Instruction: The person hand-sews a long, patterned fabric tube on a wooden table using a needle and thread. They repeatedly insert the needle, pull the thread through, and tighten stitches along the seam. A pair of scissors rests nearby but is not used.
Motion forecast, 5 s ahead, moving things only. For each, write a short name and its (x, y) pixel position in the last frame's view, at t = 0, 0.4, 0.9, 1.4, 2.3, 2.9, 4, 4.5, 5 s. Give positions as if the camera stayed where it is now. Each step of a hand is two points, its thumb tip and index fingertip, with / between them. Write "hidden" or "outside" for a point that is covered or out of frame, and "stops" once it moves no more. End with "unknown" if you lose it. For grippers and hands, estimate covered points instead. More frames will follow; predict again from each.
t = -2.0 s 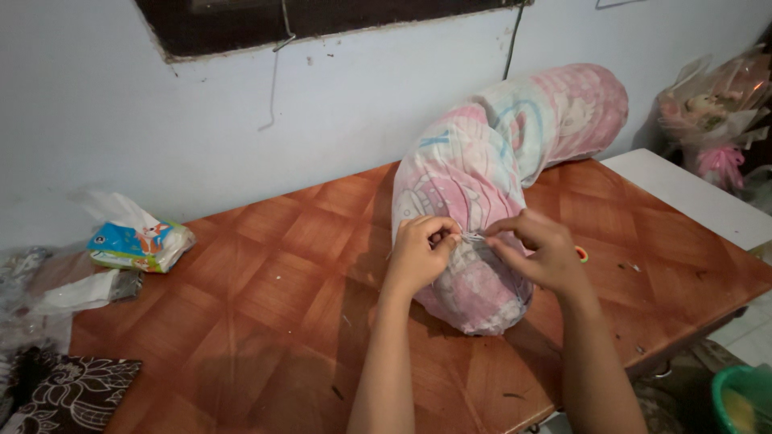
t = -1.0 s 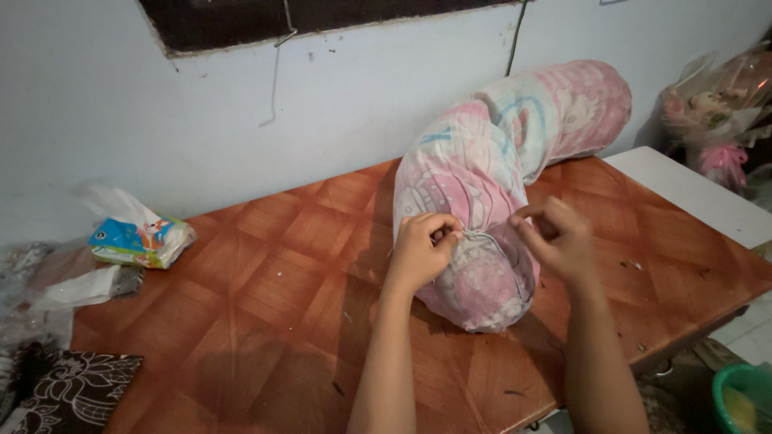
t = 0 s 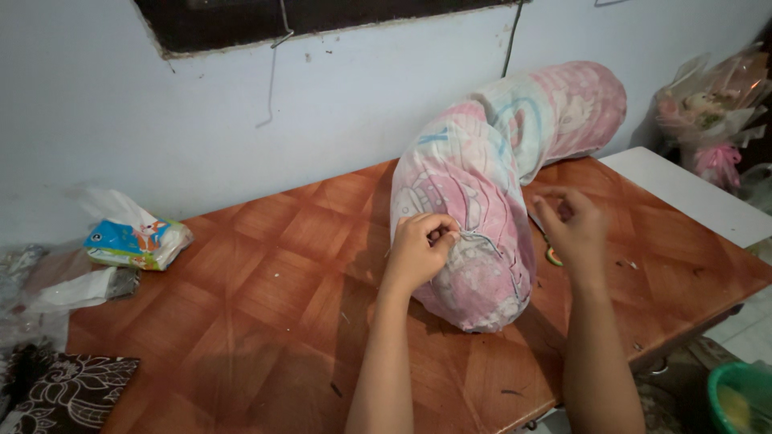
sewing needle with white thread: (531, 200) (507, 211) (504, 217) (527, 206) (594, 193) (623, 192) (500, 244) (530, 217) (560, 206)
right hand: (537, 200)/(543, 193) (514, 219)/(511, 202) (511, 224)/(510, 214) (533, 209)/(536, 203) (605, 192)/(606, 191) (634, 194)/(631, 197) (510, 247)/(503, 240) (536, 223)/(534, 216) (567, 209)/(565, 206)

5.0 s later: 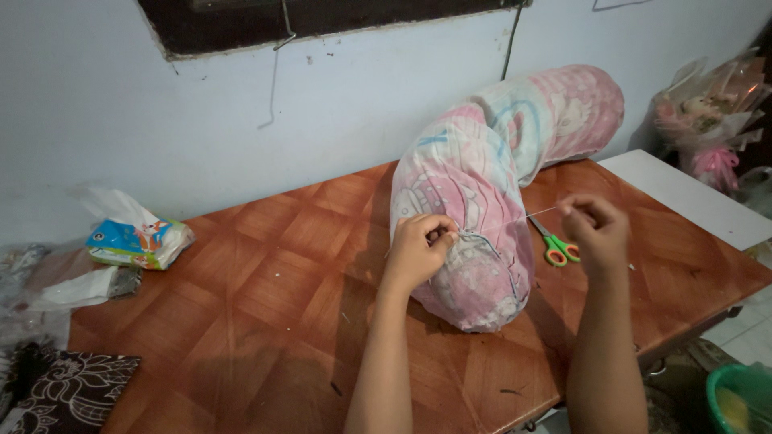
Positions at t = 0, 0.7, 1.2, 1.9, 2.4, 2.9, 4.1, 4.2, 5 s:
pink and white patterned fabric bolster: (480, 169) (482, 169) (482, 170) (481, 169) (483, 168) (481, 168) (498, 145) (498, 146) (486, 150)
sewing needle with white thread: (558, 207) (575, 203) (607, 197) (619, 185) (625, 185) (591, 194) (603, 190) (620, 189) (489, 210)
left hand: (455, 235)/(452, 232) (455, 236)/(452, 232) (455, 235)/(452, 233) (461, 235)/(459, 230) (481, 232)/(478, 226) (481, 231)/(478, 227) (464, 209)/(461, 203) (464, 210)/(460, 206) (466, 214)/(464, 210)
right hand: (565, 211)/(563, 208) (584, 205)/(583, 204) (618, 197)/(619, 200) (628, 186)/(628, 190) (631, 186)/(630, 191) (598, 194)/(600, 200) (608, 192)/(608, 205) (625, 187)/(625, 201) (492, 215)/(501, 207)

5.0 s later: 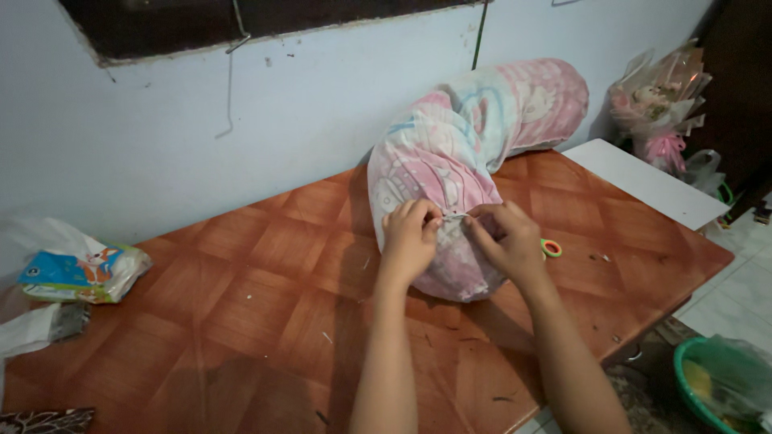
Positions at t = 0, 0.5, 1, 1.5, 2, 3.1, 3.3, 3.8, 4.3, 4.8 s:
sewing needle with white thread: (463, 217) (470, 216) (469, 216) (469, 216) (470, 215) (471, 212) (473, 212) (468, 212) (472, 204) (538, 199)
left hand: (440, 221)/(436, 217) (431, 231)/(433, 219) (429, 238)/(431, 219) (433, 234)/(428, 224) (433, 234)/(431, 229) (445, 216)/(444, 213) (445, 217)/(444, 212) (450, 222)/(449, 213) (456, 214)/(454, 207) (458, 214)/(453, 210)
right hand: (466, 222)/(475, 213) (473, 219)/(480, 213) (473, 220)/(480, 213) (471, 219)/(479, 213) (472, 220)/(480, 212) (474, 215)/(482, 210) (476, 215)/(484, 209) (470, 217)/(477, 207) (475, 209)/(482, 201) (549, 205)/(538, 203)

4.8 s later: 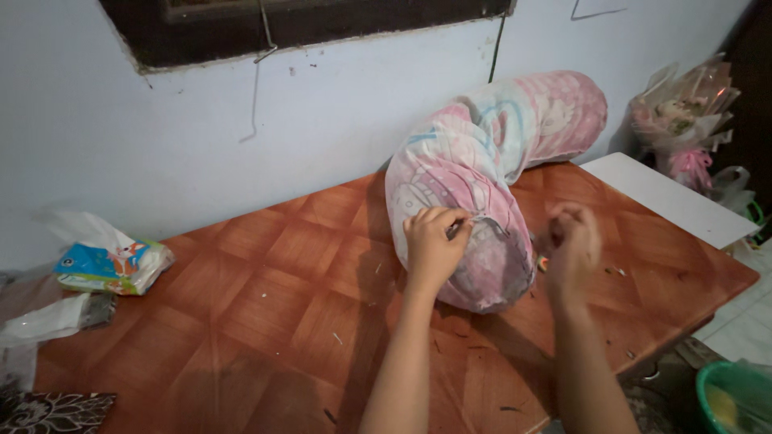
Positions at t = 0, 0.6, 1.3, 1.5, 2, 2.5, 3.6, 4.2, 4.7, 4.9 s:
sewing needle with white thread: (552, 211) (481, 225) (474, 236) (472, 236) (472, 236) (470, 235) stops
left hand: (472, 224)/(467, 219) (466, 224)/(464, 216) (464, 225)/(461, 218) (464, 224)/(461, 218) (465, 226)/(460, 220) (464, 227)/(458, 223) (457, 227)/(454, 224) (461, 230)/(455, 219) (460, 230)/(453, 222) (459, 232)/(450, 224)
right hand: (563, 217)/(552, 215) (491, 225)/(491, 223) (479, 241)/(485, 236) (477, 241)/(485, 236) (475, 241)/(484, 237) (473, 240)/(482, 236) (467, 235)/(474, 230) stops

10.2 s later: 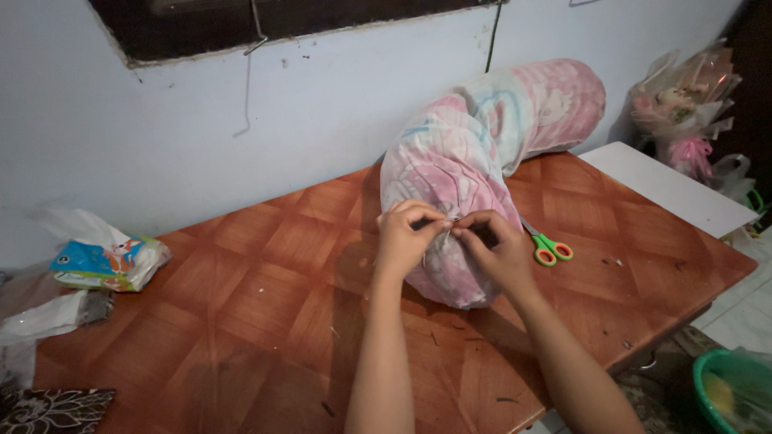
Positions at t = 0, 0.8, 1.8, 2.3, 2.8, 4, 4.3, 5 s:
sewing needle with white thread: (451, 228) (450, 226) (452, 225) (456, 213) (459, 216) (547, 193) (468, 220) (466, 221)
right hand: (459, 231)/(463, 223) (454, 229)/(461, 223) (453, 231)/(462, 222) (464, 221)/(462, 207) (467, 223)/(467, 218) (553, 194)/(559, 188) (477, 224)/(478, 212) (473, 226)/(475, 218)

